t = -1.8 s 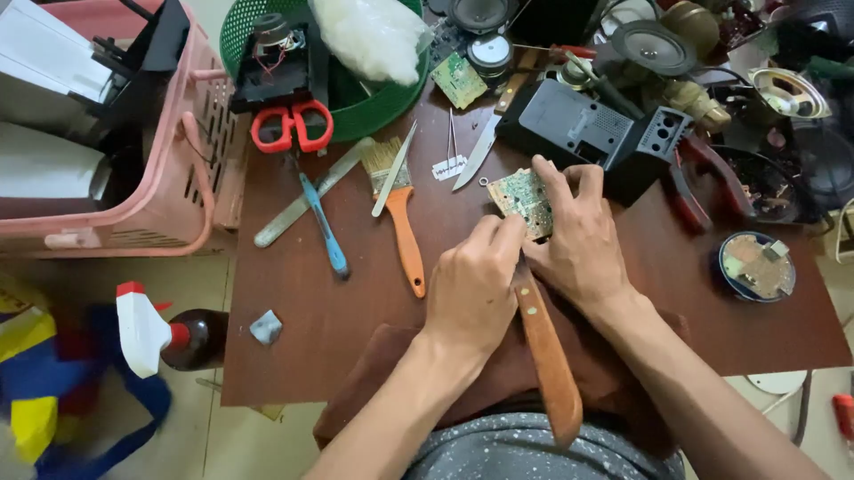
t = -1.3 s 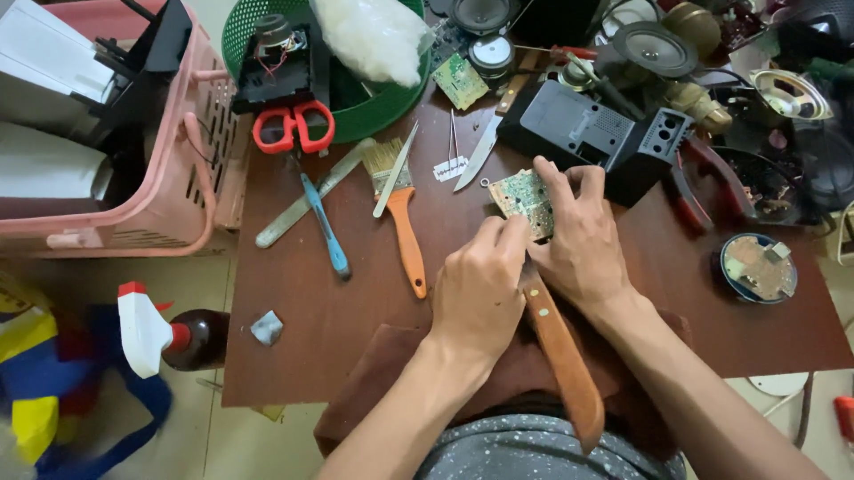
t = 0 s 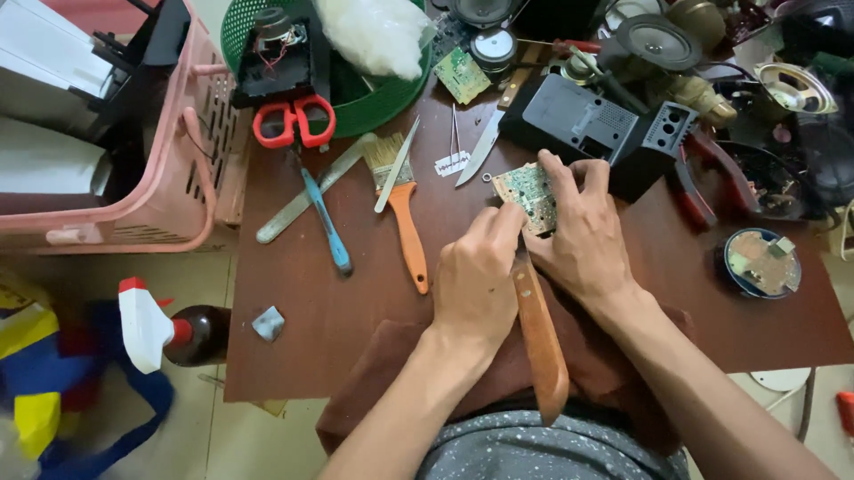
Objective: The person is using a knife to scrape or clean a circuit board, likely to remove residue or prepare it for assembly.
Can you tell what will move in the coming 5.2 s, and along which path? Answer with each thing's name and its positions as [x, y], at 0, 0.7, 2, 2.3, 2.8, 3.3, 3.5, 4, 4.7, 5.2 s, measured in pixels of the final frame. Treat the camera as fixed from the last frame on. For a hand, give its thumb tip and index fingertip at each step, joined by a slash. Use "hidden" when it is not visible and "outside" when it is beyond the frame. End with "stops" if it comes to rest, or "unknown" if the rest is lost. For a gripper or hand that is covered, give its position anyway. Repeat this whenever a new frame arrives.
knife with long wooden handle: [535, 317] [419, 241] [378, 211] [380, 213] [383, 210] [394, 215] [440, 278] [542, 309] [530, 319] [556, 325]
left hand: [501, 243]/[523, 231] [508, 224]/[506, 223] [489, 216]/[487, 213] [490, 221]/[489, 216] [494, 219]/[492, 215] [495, 224]/[491, 220] [504, 229]/[503, 225] [520, 230]/[514, 221] [511, 234]/[516, 222] [506, 234]/[517, 224]
right hand: [529, 222]/[545, 152] [506, 223]/[549, 152] [505, 239]/[555, 157] [507, 238]/[544, 159] [508, 240]/[539, 160] [507, 241]/[538, 161] [512, 240]/[542, 160] [513, 230]/[559, 175] [506, 239]/[567, 183] [544, 239]/[563, 180]

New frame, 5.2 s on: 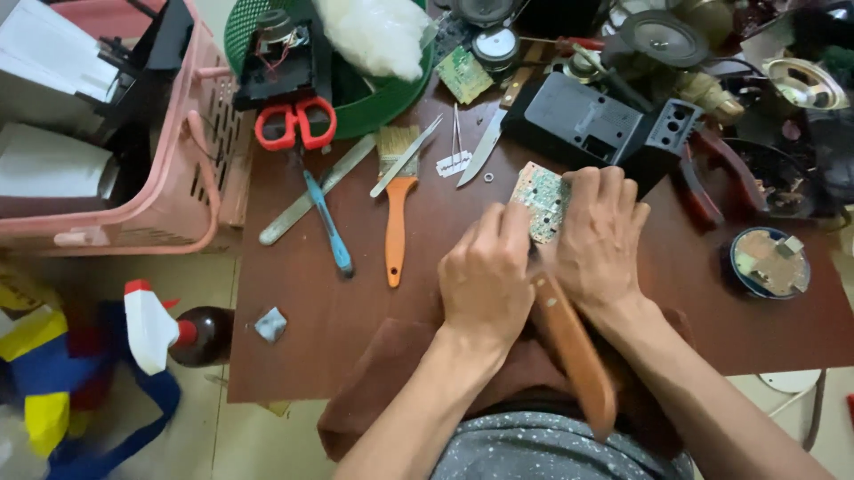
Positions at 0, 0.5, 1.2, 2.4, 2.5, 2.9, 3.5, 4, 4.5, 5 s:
knife with long wooden handle: [562, 327] [560, 335] [553, 335] [541, 324] [517, 312] [471, 310] [473, 294] [478, 296] [478, 293] [409, 283]
left hand: [511, 235]/[522, 225] [514, 237]/[521, 233] [512, 241]/[521, 230] [513, 241]/[520, 229] [516, 240]/[518, 228] [530, 228]/[521, 229] [527, 230]/[521, 227] [526, 229]/[523, 226] [524, 224]/[525, 222] [507, 226]/[502, 224]
right hand: [550, 240]/[569, 181] [542, 241]/[570, 181] [512, 242]/[570, 187] [505, 244]/[566, 183] [504, 240]/[568, 180] [518, 235]/[558, 164] [513, 237]/[553, 165] [514, 236]/[554, 163] [519, 236]/[555, 165] [514, 242]/[559, 161]

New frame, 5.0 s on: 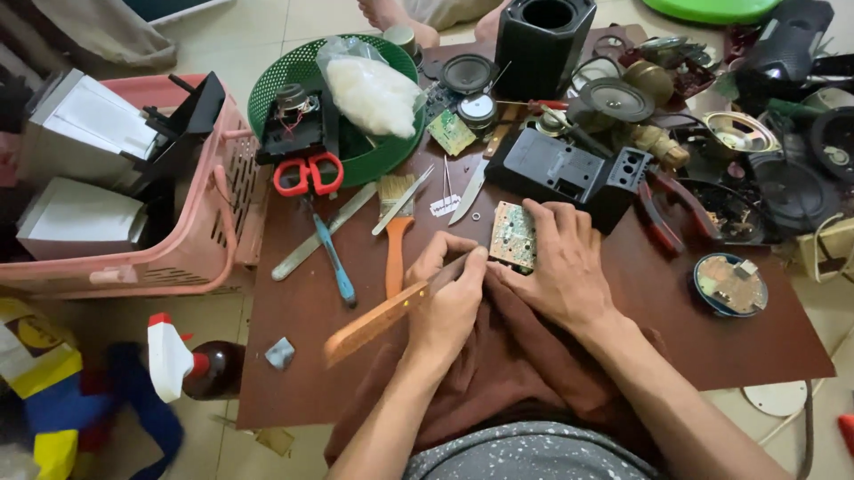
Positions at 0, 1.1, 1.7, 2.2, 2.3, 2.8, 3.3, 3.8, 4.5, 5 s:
knife with long wooden handle: [398, 308] [415, 265] [410, 255] [414, 256] [410, 253] [407, 264] [402, 260] stops
left hand: [481, 256]/[477, 254] [497, 254]/[497, 250] [498, 251]/[494, 247] [501, 251]/[499, 250] [499, 253]/[497, 250] [502, 254]/[500, 252] [502, 254]/[500, 252] [503, 250]/[499, 249] [499, 250]/[497, 248] [501, 247]/[497, 242]

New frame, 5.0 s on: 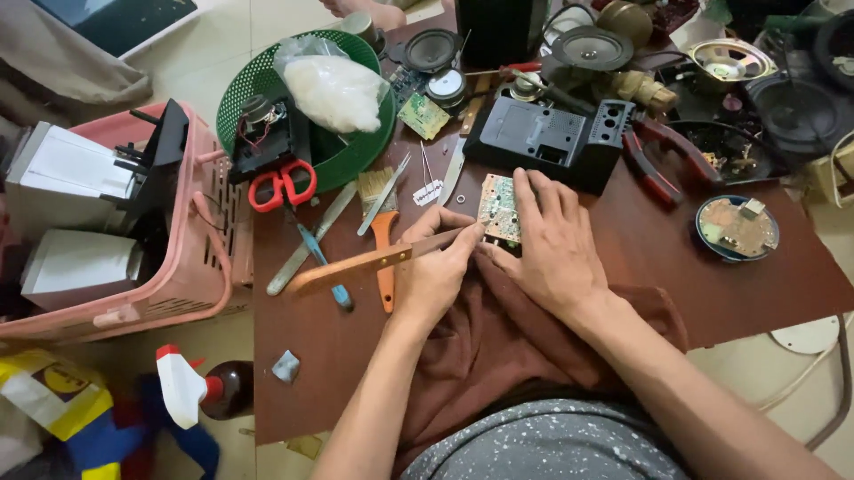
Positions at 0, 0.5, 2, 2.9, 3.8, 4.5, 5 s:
knife with long wooden handle: [379, 259] [373, 253] [376, 236] [380, 221] [378, 228] [409, 258] [494, 328]
left hand: [479, 231]/[476, 227] [476, 234]/[471, 231] [476, 232]/[471, 229] [483, 226]/[481, 221] [484, 234]/[483, 228] [490, 234]/[488, 231] [498, 240]/[496, 241]
right hand: [484, 250]/[521, 168] [492, 254]/[511, 172] [491, 255]/[507, 176] [489, 256]/[502, 176] stops

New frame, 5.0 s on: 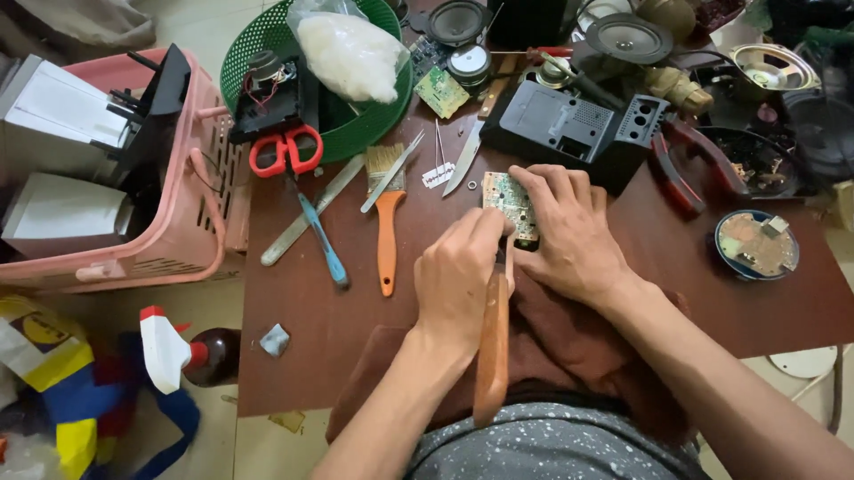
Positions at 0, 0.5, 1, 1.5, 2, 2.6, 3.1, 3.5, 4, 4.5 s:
knife with long wooden handle: [496, 327] [513, 324] [521, 328] [504, 329] [488, 317] [472, 299] [470, 298] [485, 313] [476, 315] [493, 313]
left hand: [510, 233]/[508, 234] [502, 240]/[511, 231] [492, 248]/[511, 235] [512, 239]/[508, 238] [510, 235]/[501, 234] [506, 230]/[500, 226] stops

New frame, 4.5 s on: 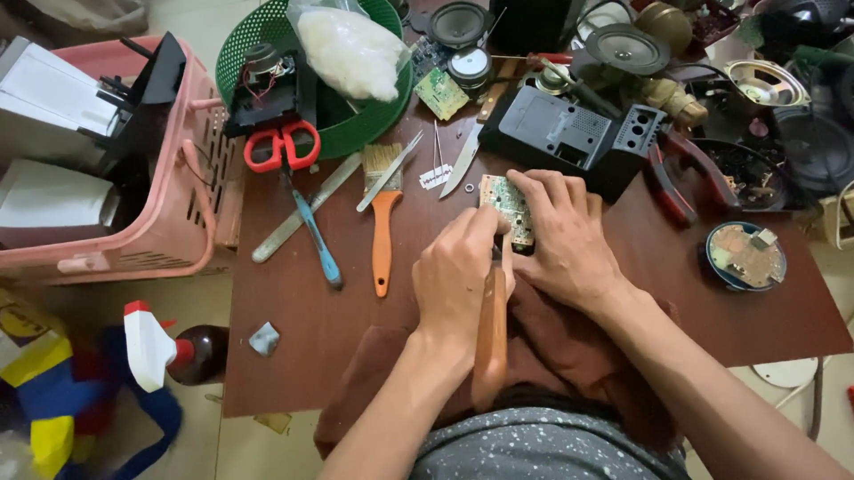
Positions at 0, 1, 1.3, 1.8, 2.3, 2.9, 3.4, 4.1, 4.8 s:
knife with long wooden handle: [492, 320] [376, 272] [401, 282] [373, 221] [386, 251] [386, 265] [370, 262] [411, 238] [419, 259]
left hand: [505, 237]/[501, 234] [484, 231]/[477, 226] [492, 240]/[486, 239] [485, 237]/[480, 233] [485, 241]/[483, 239] [483, 240]/[480, 241] [480, 241]/[479, 240] [494, 238]/[490, 236] [494, 243]/[494, 242]

